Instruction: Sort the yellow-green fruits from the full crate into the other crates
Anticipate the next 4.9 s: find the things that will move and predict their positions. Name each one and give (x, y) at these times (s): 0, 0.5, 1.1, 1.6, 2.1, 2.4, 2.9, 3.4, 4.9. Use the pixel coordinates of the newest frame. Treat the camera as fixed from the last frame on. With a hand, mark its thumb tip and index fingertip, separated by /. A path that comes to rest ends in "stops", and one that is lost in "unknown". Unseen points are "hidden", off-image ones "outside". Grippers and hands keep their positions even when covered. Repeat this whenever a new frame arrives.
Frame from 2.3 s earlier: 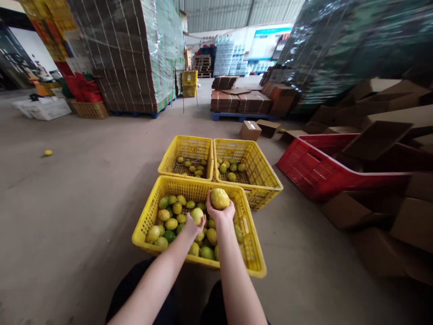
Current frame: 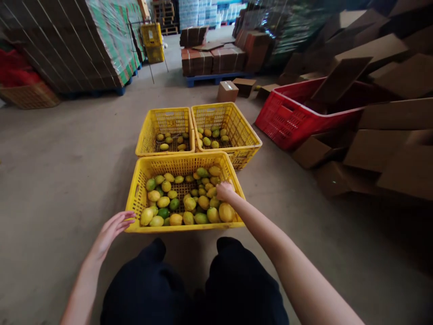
bumpy yellow-green lemon: hidden hidden (248, 169) (241, 166) (197, 131) (190, 141) (184, 147) (183, 146) (186, 148)
greenish lemon: hidden hidden hidden (210, 175) (163, 137) (165, 142) (167, 151) (165, 150) (169, 151)
left hand: (127, 213)/(132, 213) (174, 201)/(175, 202) (223, 189)/(217, 194) (203, 168)/(207, 173) (153, 134)/(162, 125) (155, 138)/(161, 131) (156, 148)/(165, 142) (157, 143)/(163, 141) (159, 144)/(166, 140)
right hand: (211, 189)/(214, 185) (213, 188)/(217, 184) (253, 151)/(248, 152) (246, 153)/(241, 153) (202, 121)/(197, 122) (195, 131)/(189, 133) (187, 138)/(184, 141) (189, 133)/(184, 139) (184, 139)/(183, 142)

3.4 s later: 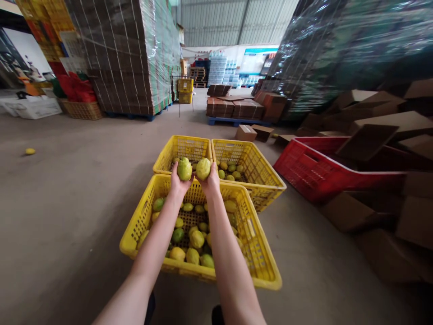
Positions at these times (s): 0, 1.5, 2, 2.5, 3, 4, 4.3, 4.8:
bumpy yellow-green lemon: (203, 169) (207, 172) (208, 171) (206, 174) (213, 168) (201, 167) (202, 170) (205, 171)
left hand: (178, 161)/(185, 160) (181, 161)/(188, 159) (182, 168)/(193, 164) (182, 170)/(191, 169) (193, 169)/(187, 161) (176, 159)/(184, 159) (175, 159)/(187, 160) (176, 164)/(186, 162)
right hand: (212, 158)/(205, 162) (207, 162)/(205, 165) (212, 162)/(203, 164) (209, 167)/(205, 170) (205, 173)/(219, 157) (205, 166)/(205, 165) (202, 165)/(199, 165) (212, 165)/(200, 166)

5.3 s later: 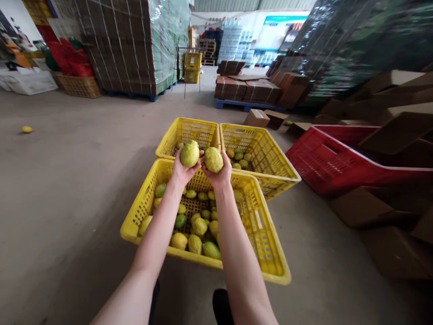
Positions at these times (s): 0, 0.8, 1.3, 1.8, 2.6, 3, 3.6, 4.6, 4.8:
greenish lemon: (189, 154) (194, 154) (168, 146) (172, 150) (260, 152) hidden hidden hidden hidden
ridged yellow-green lemon: hidden hidden hidden hidden hidden hidden hidden (202, 193) (217, 178)
left hand: (183, 147)/(196, 145) (186, 148)/(197, 144) (160, 142)/(168, 136) (164, 146)/(172, 142) (258, 153)/(259, 158) (216, 176)/(216, 180) (183, 194)/(183, 195) (202, 200)/(201, 191) (204, 175)/(204, 175)

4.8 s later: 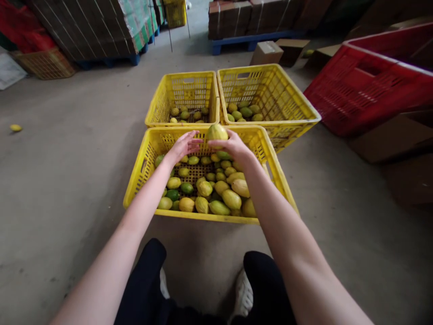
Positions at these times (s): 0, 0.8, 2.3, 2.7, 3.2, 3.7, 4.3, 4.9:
ridged yellow-green lemon: (216, 135) (252, 114) (216, 126) (218, 124) (212, 130) (217, 130) (218, 129) (225, 130)
oblong golden yellow lemon: (236, 179) (233, 169) (193, 127) (191, 131) (188, 133) (192, 131) stops
left hand: (201, 136)/(202, 137) (236, 165)/(233, 162) (181, 123)/(188, 117) (181, 122)/(192, 121) (178, 126)/(192, 122) (181, 127)/(195, 123) (179, 126)/(198, 126) (181, 124)/(188, 120)
right hand: (206, 143)/(211, 133) (241, 112)/(245, 110) (225, 111)/(213, 116) (224, 112)/(217, 116) (219, 119)/(214, 121) (223, 123)/(215, 123) (228, 122)/(210, 128) (236, 112)/(221, 118)

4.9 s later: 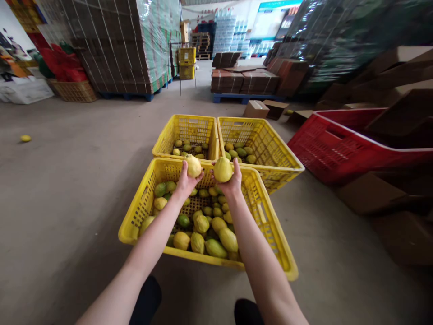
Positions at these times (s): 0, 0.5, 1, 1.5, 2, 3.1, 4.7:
left hand: (185, 159)/(192, 156) (196, 163)/(194, 155) (183, 159)/(193, 159) (185, 160)/(194, 159) (186, 163)/(197, 163) (184, 161)/(195, 158) (187, 166)/(192, 163)
right hand: (233, 156)/(220, 159) (228, 158)/(221, 161) (224, 161)/(223, 162) (224, 165)/(216, 164) (223, 162)/(216, 164) (224, 161)/(217, 161) (185, 176)/(189, 166)

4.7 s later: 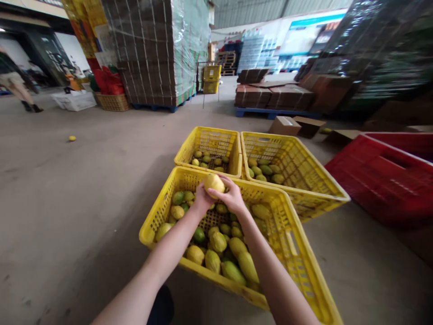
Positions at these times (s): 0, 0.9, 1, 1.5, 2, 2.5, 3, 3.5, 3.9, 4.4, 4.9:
oblong golden yellow lemon: (214, 186) (253, 178) (253, 178) (233, 173) (239, 174) (238, 181) (244, 187) (243, 183) (243, 184) (235, 185) (236, 185)
bright yellow lemon: hidden (226, 174) (224, 172) (207, 172) (209, 172) (213, 177) (211, 188) (210, 180) (207, 181) (207, 184) (206, 185)
left hand: (207, 178)/(213, 176) (215, 162)/(228, 166) (214, 161)/(226, 164) (198, 158)/(206, 160) (203, 161)/(208, 162) (207, 167)/(215, 160) (209, 172)/(217, 174) (205, 174)/(215, 171) (202, 173)/(210, 166) (204, 175)/(207, 167) (201, 177)/(204, 171)
right hand: (207, 189)/(211, 179) (254, 177)/(257, 175) (255, 176)/(258, 176) (229, 177)/(237, 169) (247, 170)/(243, 169) (247, 173)/(237, 172) (250, 174)/(236, 176) (252, 175)/(237, 174) (250, 174)/(235, 173) (244, 176)/(235, 173) (245, 176)/(238, 174)

